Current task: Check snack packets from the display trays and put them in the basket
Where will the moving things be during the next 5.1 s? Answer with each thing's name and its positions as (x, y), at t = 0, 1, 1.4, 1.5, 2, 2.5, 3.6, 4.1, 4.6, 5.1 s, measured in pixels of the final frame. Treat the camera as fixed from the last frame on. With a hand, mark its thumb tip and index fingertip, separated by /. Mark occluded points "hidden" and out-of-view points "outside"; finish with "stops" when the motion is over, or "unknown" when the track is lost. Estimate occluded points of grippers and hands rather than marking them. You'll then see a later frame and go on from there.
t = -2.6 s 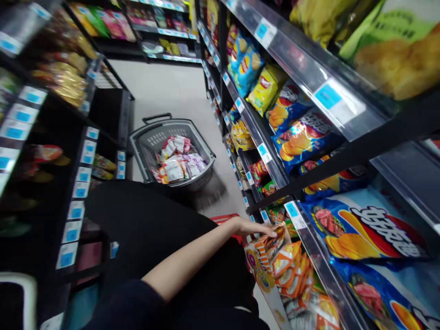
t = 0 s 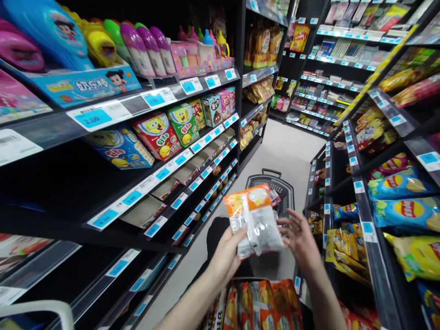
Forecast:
cardboard display tray of orange snack packets: (253, 309) (253, 309) (253, 309) (253, 309) (253, 309) (253, 309) (253, 309) (255, 299) (254, 312) (248, 320)
orange and white QQ candy packet: (253, 221) (259, 289) (256, 282) (256, 279) (260, 256) (264, 259) (271, 264) (258, 210) stops
orange and white QQ candy packet: hidden hidden hidden hidden hidden hidden hidden hidden (260, 310) (259, 297)
left hand: (252, 226)/(258, 218) (247, 297)/(244, 295) (245, 276)/(244, 279) (243, 267)/(240, 267) (242, 255)/(231, 280) (240, 257)/(237, 282) (244, 269)/(260, 261) (232, 312)/(238, 290) (236, 303)/(240, 303) (246, 319)/(259, 315)

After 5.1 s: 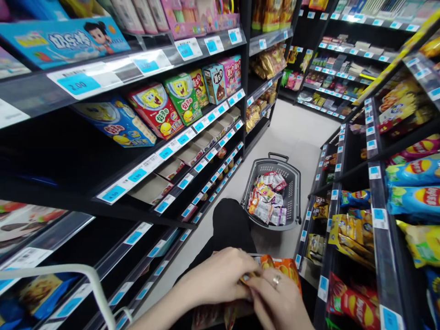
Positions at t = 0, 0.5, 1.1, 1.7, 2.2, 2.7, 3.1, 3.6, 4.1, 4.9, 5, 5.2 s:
cardboard display tray of orange snack packets: (247, 293) (238, 305) stops
orange and white QQ candy packet: (260, 273) (255, 224) (258, 240) (255, 252) (268, 240) (259, 226) (257, 246) (260, 253) (261, 251) (270, 234) (267, 239) (266, 243)
left hand: (247, 292)/(259, 289) (240, 219)/(242, 203) (241, 236)/(243, 237) (243, 240)/(241, 240) (237, 234)/(240, 238) (257, 277)/(258, 219) (245, 266)/(261, 234) (240, 263)/(242, 250) (239, 230)/(237, 237) (235, 233)/(230, 261) (236, 230)/(234, 255) (238, 231)/(245, 248)
right hand: (257, 289)/(242, 286) (281, 253)/(300, 209) (291, 247)/(286, 246) (288, 245)/(289, 250) (298, 244)/(296, 248) (259, 263)/(249, 264) (290, 245)/(298, 207) (292, 254)/(288, 254) (287, 247)/(284, 252) (299, 236)/(298, 239) (298, 234)/(301, 248) (297, 235)/(300, 256)

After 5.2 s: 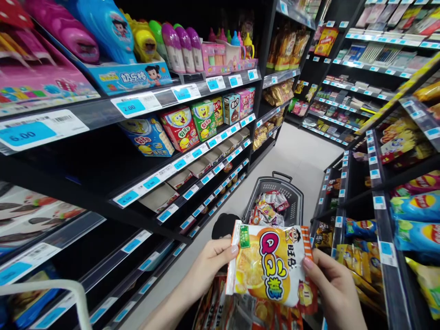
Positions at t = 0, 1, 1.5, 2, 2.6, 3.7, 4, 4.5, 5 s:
cardboard display tray of orange snack packets: (247, 314) (247, 314) (247, 314) (247, 314) (247, 314) (250, 305) (249, 308) (236, 314) (224, 320)
orange and white QQ candy packet: (271, 263) (285, 299) (248, 237) (258, 267) (257, 269) (286, 219) (263, 214) stops
orange and white QQ candy packet: hidden hidden hidden hidden hidden hidden hidden (229, 300) (234, 265)
left hand: (246, 246)/(249, 266) outside/(269, 320) (254, 253)/(257, 231) (246, 274)/(247, 234) (252, 255)/(247, 256) outside/(288, 328) (240, 309)/(247, 285) (209, 295)/(230, 284) (215, 262)/(215, 274)
right hand: (302, 258)/(304, 282) (307, 285)/(280, 272) (279, 279)/(299, 232) (297, 272)/(293, 269) (297, 256)/(295, 263) (300, 218)/(301, 219) unknown

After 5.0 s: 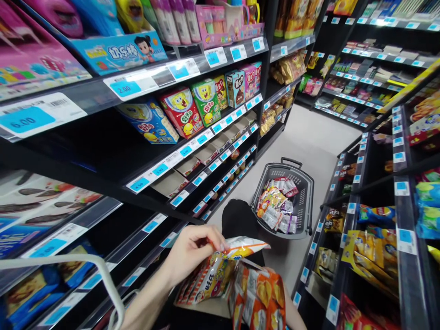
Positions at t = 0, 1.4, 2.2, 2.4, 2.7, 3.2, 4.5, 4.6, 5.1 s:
cardboard display tray of orange snack packets: (234, 293) (221, 307) stops
orange and white QQ candy packet: (241, 248) (268, 260) (275, 258) (271, 257) (268, 262) (272, 242) (267, 252) (271, 251) (271, 256)
left hand: (222, 245)/(222, 256) (236, 276)/(250, 241) (253, 248)/(248, 253) (248, 242)/(242, 255) (252, 243)/(243, 243) (245, 236)/(250, 246) (254, 253)/(269, 244) (256, 257)/(262, 227) (257, 265)/(257, 249)
right hand: (261, 279)/(260, 271) (295, 280)/(294, 242) (305, 268)/(301, 274) (305, 258)/(302, 272) (302, 250)/(308, 260) (297, 252)/(294, 252) (295, 252)/(307, 216) (294, 260)/(311, 217) (294, 263)/(293, 265)

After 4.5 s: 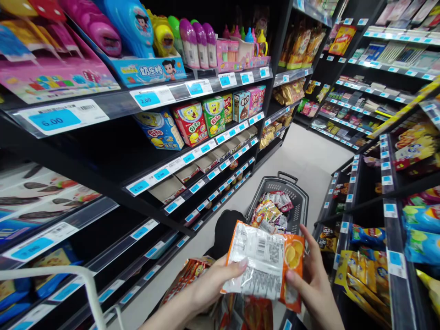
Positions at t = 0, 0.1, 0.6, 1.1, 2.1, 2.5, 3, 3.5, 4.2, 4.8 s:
orange and white QQ candy packet: (263, 264) (267, 263) (267, 268) (268, 261) (270, 257) (272, 263) (274, 283) (265, 246) (267, 262) (271, 268)
left hand: (251, 263)/(265, 256) (253, 266)/(259, 238) (253, 275)/(253, 259) (248, 246)/(244, 262) (244, 243)/(238, 265) (237, 253)/(245, 269) (269, 304)/(275, 261) (257, 260)/(249, 221) (251, 262)/(252, 270) (248, 259)/(256, 252)
right hand: (290, 264)/(303, 230) (289, 273)/(307, 231) (289, 276)/(287, 278) (290, 264)/(290, 281) (294, 260)/(287, 266) (298, 266)/(291, 275) (290, 256)/(285, 242) (285, 264)/(315, 240) (292, 269)/(286, 272) (303, 273)/(289, 263)

